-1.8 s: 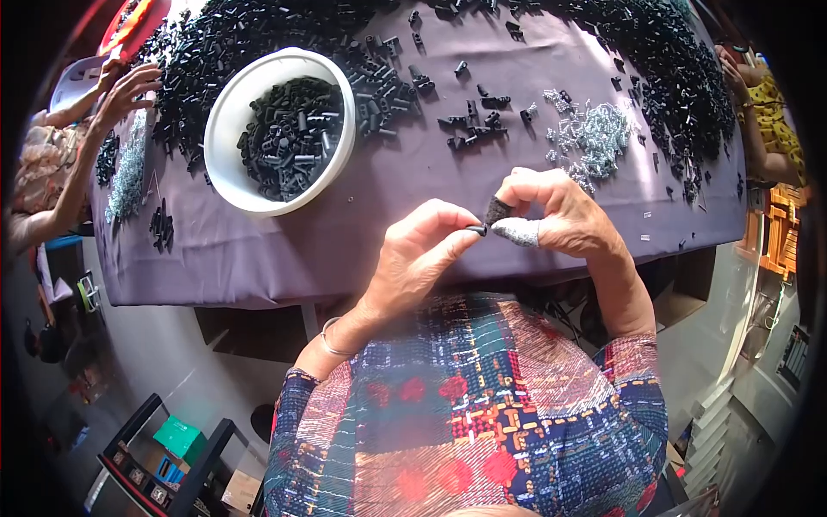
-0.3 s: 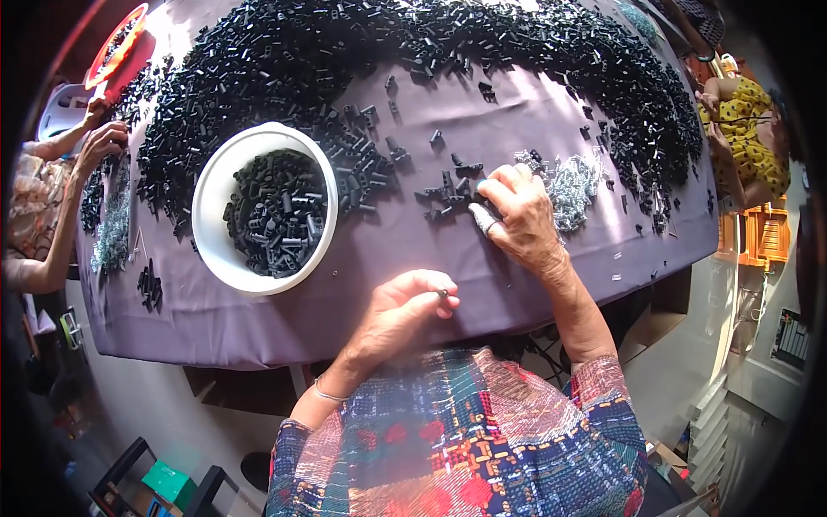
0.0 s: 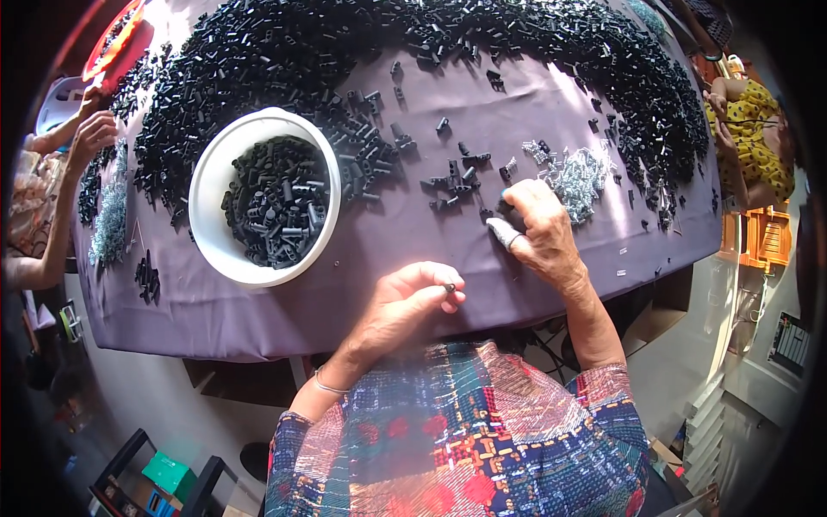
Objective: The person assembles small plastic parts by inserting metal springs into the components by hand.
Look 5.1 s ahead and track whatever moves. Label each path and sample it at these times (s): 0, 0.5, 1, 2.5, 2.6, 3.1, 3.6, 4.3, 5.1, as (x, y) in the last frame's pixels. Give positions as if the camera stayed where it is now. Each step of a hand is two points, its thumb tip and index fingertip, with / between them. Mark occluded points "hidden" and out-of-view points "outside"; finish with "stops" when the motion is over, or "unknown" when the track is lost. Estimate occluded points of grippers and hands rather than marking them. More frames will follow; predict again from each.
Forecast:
black plastic clip body: (450, 287) (450, 284) (458, 272) (459, 265) (458, 264) (457, 264) (455, 257) (454, 254) (449, 267)
small black plastic lever piece: (486, 215) (480, 202) (475, 265) (466, 263) (466, 262) (462, 263) (459, 253) (457, 248) (452, 263)
left hand: (441, 290)/(449, 288) (440, 287)/(449, 283) (447, 279)/(455, 271) (453, 274)/(456, 263) (453, 273)/(455, 263) (451, 273)/(457, 264) (446, 266)/(453, 260) (439, 258)/(446, 253) (438, 262)/(448, 264)
right hand: (496, 223)/(502, 203) (491, 223)/(483, 203) (483, 265)/(479, 247) (471, 275)/(477, 257) (470, 273)/(477, 256) (466, 275)/(471, 260) (461, 276)/(468, 254) (460, 272)/(465, 243) (438, 287)/(463, 266)

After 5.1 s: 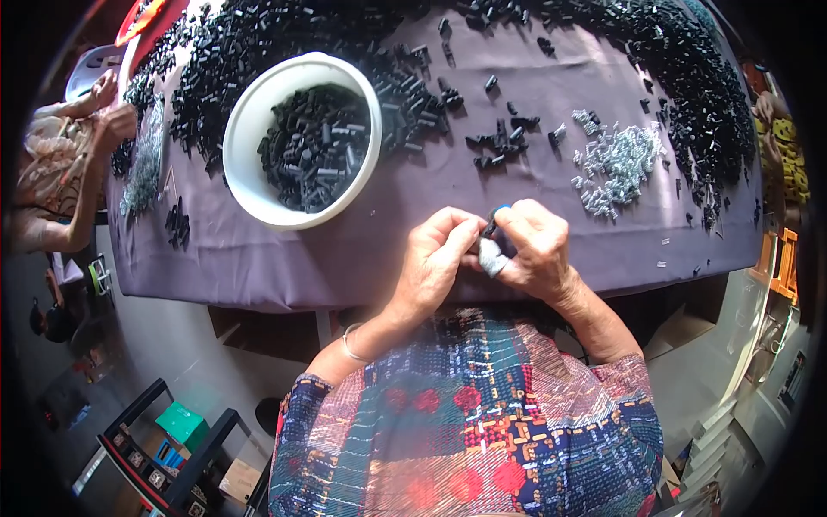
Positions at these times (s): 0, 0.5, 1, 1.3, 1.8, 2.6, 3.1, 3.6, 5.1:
black plastic clip body: hidden hidden hidden hidden hidden (491, 200) (456, 228) (461, 227) (476, 238)
left hand: (476, 223)/(486, 227) (472, 251)/(469, 241) (345, 167)/(327, 143) (452, 246)/(450, 225) (462, 226)/(463, 207) (478, 211)/(484, 194) (446, 228)/(446, 214) (454, 237)/(454, 223) (469, 249)/(469, 228)
right hand: (474, 250)/(501, 231) (484, 261)/(494, 228) (516, 178)/(513, 164) (484, 177)/(485, 164) (520, 199)/(531, 185) (495, 224)/(520, 198) (588, 180)/(596, 168) (563, 169)/(573, 160) (507, 249)/(517, 227)

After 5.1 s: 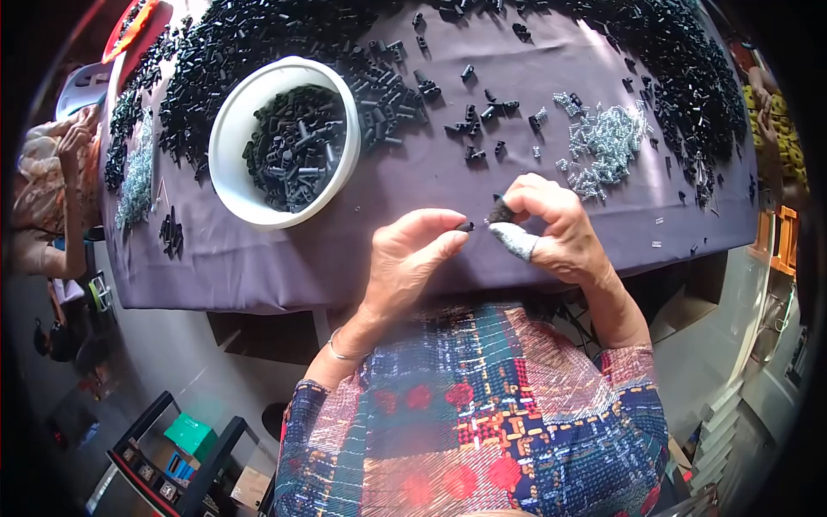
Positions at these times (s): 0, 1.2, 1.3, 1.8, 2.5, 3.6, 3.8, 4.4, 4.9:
small black plastic lever piece: (500, 205) (500, 205) (500, 205) (502, 199) (493, 226) (481, 235) (480, 232) stops
left hand: (458, 238)/(458, 218) (451, 239)/(458, 229) (442, 237)/(450, 228) (456, 237)/(460, 227) (468, 239)/(471, 232) stops
right hand: (497, 236)/(507, 214) (514, 208)/(524, 192) (525, 212)/(530, 196) (508, 213)/(515, 194) (509, 234)/(508, 212) (501, 239)/(500, 230) (500, 236)/(502, 231) (496, 238)/(493, 217) (509, 232)/(502, 221)

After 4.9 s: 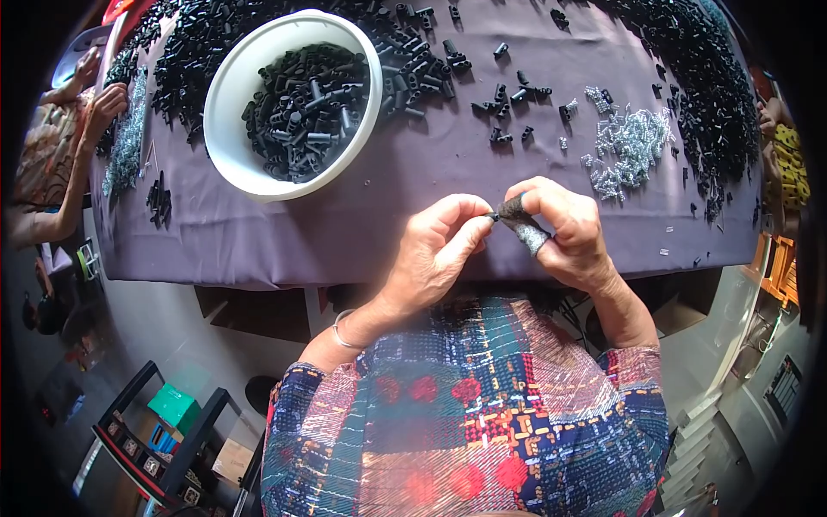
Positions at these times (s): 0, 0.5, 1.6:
black plastic clip body: (492, 216) (489, 210) (484, 195)
small black plastic lever piece: (499, 215) (493, 210) (490, 189)
left hand: (486, 224)/(490, 218) (485, 218)/(488, 214) (469, 197)/(478, 193)
right hand: (525, 224)/(521, 212) (512, 221)/(511, 208) (480, 222)/(497, 174)

